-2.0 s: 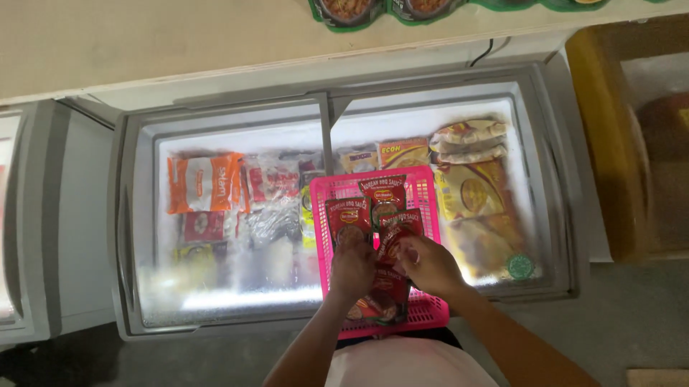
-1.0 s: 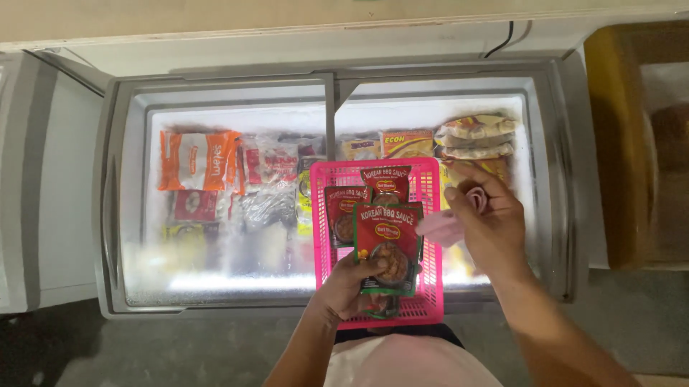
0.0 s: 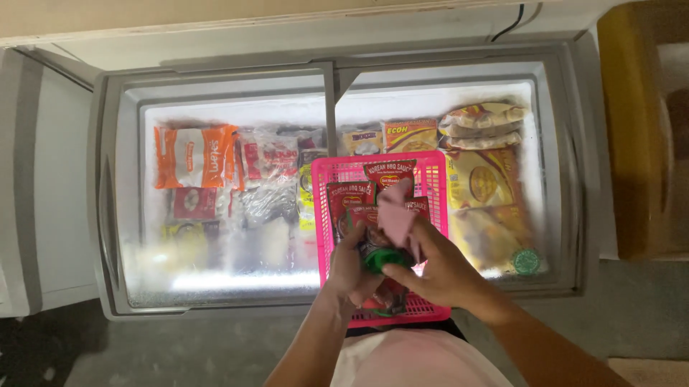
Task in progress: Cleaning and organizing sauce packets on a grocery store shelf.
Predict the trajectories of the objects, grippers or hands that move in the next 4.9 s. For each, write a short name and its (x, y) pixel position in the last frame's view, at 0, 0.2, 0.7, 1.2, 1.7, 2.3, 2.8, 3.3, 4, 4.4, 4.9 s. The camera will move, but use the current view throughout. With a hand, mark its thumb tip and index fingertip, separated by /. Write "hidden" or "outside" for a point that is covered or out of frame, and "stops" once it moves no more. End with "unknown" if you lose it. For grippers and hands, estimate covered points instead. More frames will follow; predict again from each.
red Korean BBQ sauce pouch: (382, 247) (385, 253) (392, 250) (395, 252) (385, 242) (384, 236) (385, 230) (389, 213) (394, 223) (384, 211) (392, 202)
pink cleaning cloth: (396, 215) (373, 222) (381, 218) (381, 217) (385, 208) (393, 199) (424, 201) (381, 224) (421, 199) (424, 206) (420, 207)
left hand: (358, 222)/(392, 219) (359, 221)/(386, 215) (382, 256)/(392, 250) (388, 248)/(382, 256) (367, 241)/(362, 211) (376, 234)/(378, 209) (351, 234)/(376, 212) (368, 236)/(379, 230) (359, 218)/(386, 205) (350, 216)/(377, 201) (365, 220)/(390, 206)
right hand: (393, 255)/(397, 213) (383, 256)/(386, 210) (401, 247)/(394, 236) (410, 250)/(398, 231) (407, 239)/(403, 217) (400, 242)/(405, 237) (422, 218)/(427, 212) (399, 249)/(393, 226) (397, 246)/(388, 223) (399, 245)/(395, 218) (398, 250)/(393, 219)

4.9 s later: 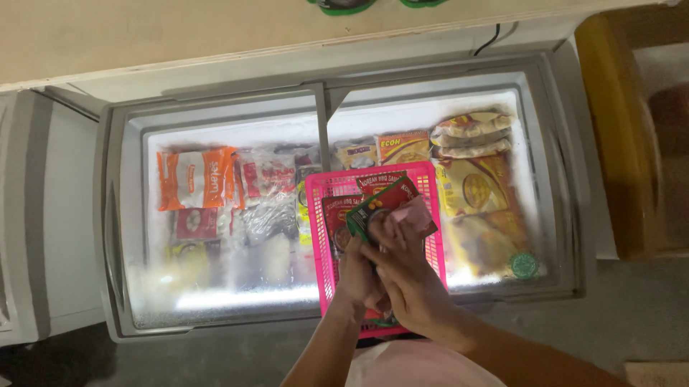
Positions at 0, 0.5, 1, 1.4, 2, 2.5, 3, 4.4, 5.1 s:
red Korean BBQ sauce pouch: (384, 213) (379, 235) (384, 233) (382, 228) (411, 227) (416, 221) (395, 220) (389, 246) (339, 253)
pink cleaning cloth: (409, 216) (395, 200) (421, 216) (429, 212) hidden hidden (444, 193) (424, 226) (378, 226)
left hand: (360, 232)/(384, 218) (364, 233)/(389, 217) (350, 235)/(378, 218) (350, 232)/(378, 222) (410, 263)/(432, 234) (393, 254)/(394, 225) (359, 245)/(386, 219) (380, 276)/(391, 229) (317, 307)/(290, 220)
right hand: (391, 260)/(383, 229) (394, 229)/(390, 202) (421, 216)/(421, 198) (425, 209)/(423, 189) (439, 210)/(415, 206) (451, 217)/(432, 203) (436, 203)/(448, 169) (404, 219)/(404, 216) (367, 201)/(356, 208)

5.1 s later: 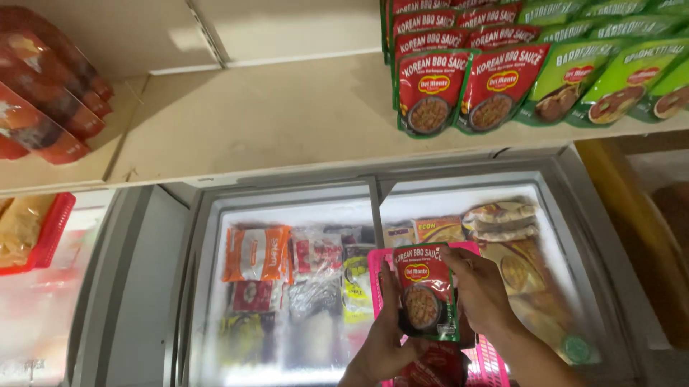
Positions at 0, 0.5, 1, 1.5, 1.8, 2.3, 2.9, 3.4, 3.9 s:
red Korean BBQ sauce pouch: (426, 292) (380, 268) (327, 198) (315, 70) (331, 60) (337, 64) stops
pink cleaning cloth: (458, 269) (429, 265) (394, 231) (355, 186) (348, 183) (353, 188) stops
left hand: (415, 339)/(384, 264) (384, 295)/(362, 245) (335, 224)/(310, 180) (323, 91)/(302, 65) (335, 73)/(319, 49) (341, 73)/(326, 53) (349, 62)/(321, 46) (338, 66)/(315, 59) (343, 86)/(303, 49)
right hand: (447, 248)/(433, 256) (422, 230)/(411, 230) (402, 214)/(395, 203) (340, 182)/(341, 171) (338, 180)/(341, 171) (338, 182)/(340, 173) (335, 184)/(337, 174) (337, 184)/(339, 173) (341, 187)/(341, 177)

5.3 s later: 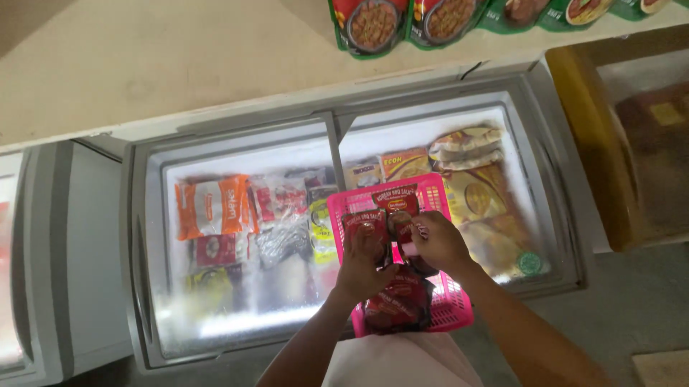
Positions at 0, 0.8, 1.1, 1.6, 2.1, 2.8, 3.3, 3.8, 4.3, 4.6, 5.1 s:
red Korean BBQ sauce pouch: (392, 301) (392, 301) (344, 295) (334, 263) (339, 237) (349, 239) (346, 237) (338, 242) (336, 224) (339, 229) (335, 231)
pink cleaning cloth: (413, 239) (372, 243) (370, 247) (367, 253) (378, 219) (372, 244) hidden hidden hidden (372, 224) (341, 246)
pink plastic basket: (398, 256) (342, 248) (348, 255) stops
left hand: (393, 264)/(380, 238) (332, 266)/(329, 260) (331, 264)/(333, 259) (325, 249)/(326, 249) (329, 233)/(341, 240) (340, 252)/(329, 223) (337, 243)/(339, 222) (335, 246)/(329, 225) (318, 241)/(325, 225) (314, 241)/(337, 220) (329, 245)/(340, 227)
right hand: (412, 231)/(413, 220) (375, 231)/(367, 219) (353, 257)/(356, 249) (348, 265)/(361, 263) (358, 221)/(360, 215) (351, 244)/(349, 228) (351, 241)/(352, 227) (355, 247)/(354, 235) (337, 256)/(336, 240) (368, 214)/(372, 189) (332, 249)/(321, 224)

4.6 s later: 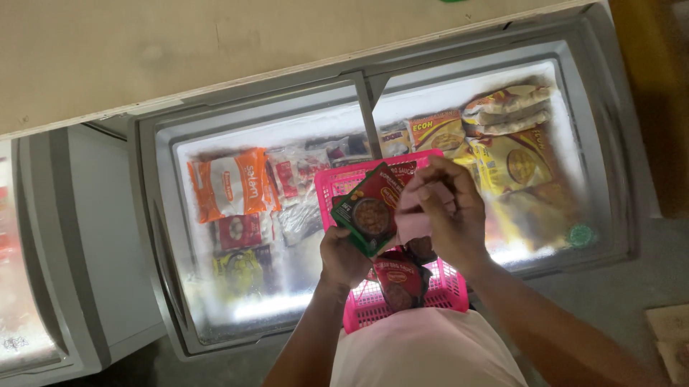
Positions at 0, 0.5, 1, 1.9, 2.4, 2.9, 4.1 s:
red Korean BBQ sauce pouch: (372, 210) (369, 212) (372, 211) (361, 204) (373, 205) (368, 218) (407, 204)
pink cleaning cloth: (418, 210) (385, 236) (388, 221) (422, 229) (397, 165) (368, 206) (422, 142)
left hand: (347, 224)/(370, 200) (364, 229)/(376, 209) (377, 240)/(385, 215) (350, 233)/(359, 206) (369, 242)/(370, 204) (367, 245)/(375, 216) (379, 227)/(370, 188)
right hand: (413, 198)/(417, 169) (374, 239)/(362, 212) (383, 216)/(376, 190) (420, 186)/(405, 197) (415, 193)/(415, 156) (398, 216)/(367, 199) (422, 183)/(403, 180)

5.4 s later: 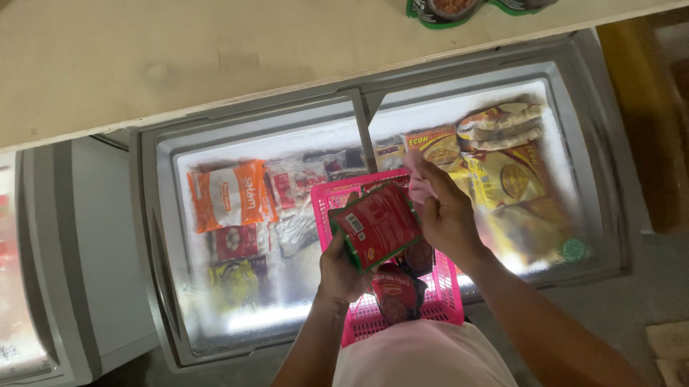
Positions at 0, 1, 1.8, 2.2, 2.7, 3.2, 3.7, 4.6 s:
red Korean BBQ sauce pouch: (378, 224) (376, 213) (382, 233) (374, 228) (377, 225) (384, 226) (385, 226) (312, 64)
pink cleaning cloth: (418, 177) (368, 212) (428, 202) (413, 265) (420, 259) (408, 280) (413, 264) (388, 173)
left hand: (341, 224)/(358, 197) (335, 223)/(369, 222) (341, 228)/(362, 203) (333, 227)/(353, 197) (331, 227)/(347, 199) (333, 226)/(353, 205) (402, 262)/(395, 233) (347, 115)/(332, 77)
right hand: (432, 194)/(419, 158) (375, 257)/(357, 250) (410, 197)/(412, 205) (406, 214)/(393, 214) (412, 212)/(403, 226) (397, 223)/(406, 250) (403, 216)/(398, 233) (373, 121)/(372, 105)

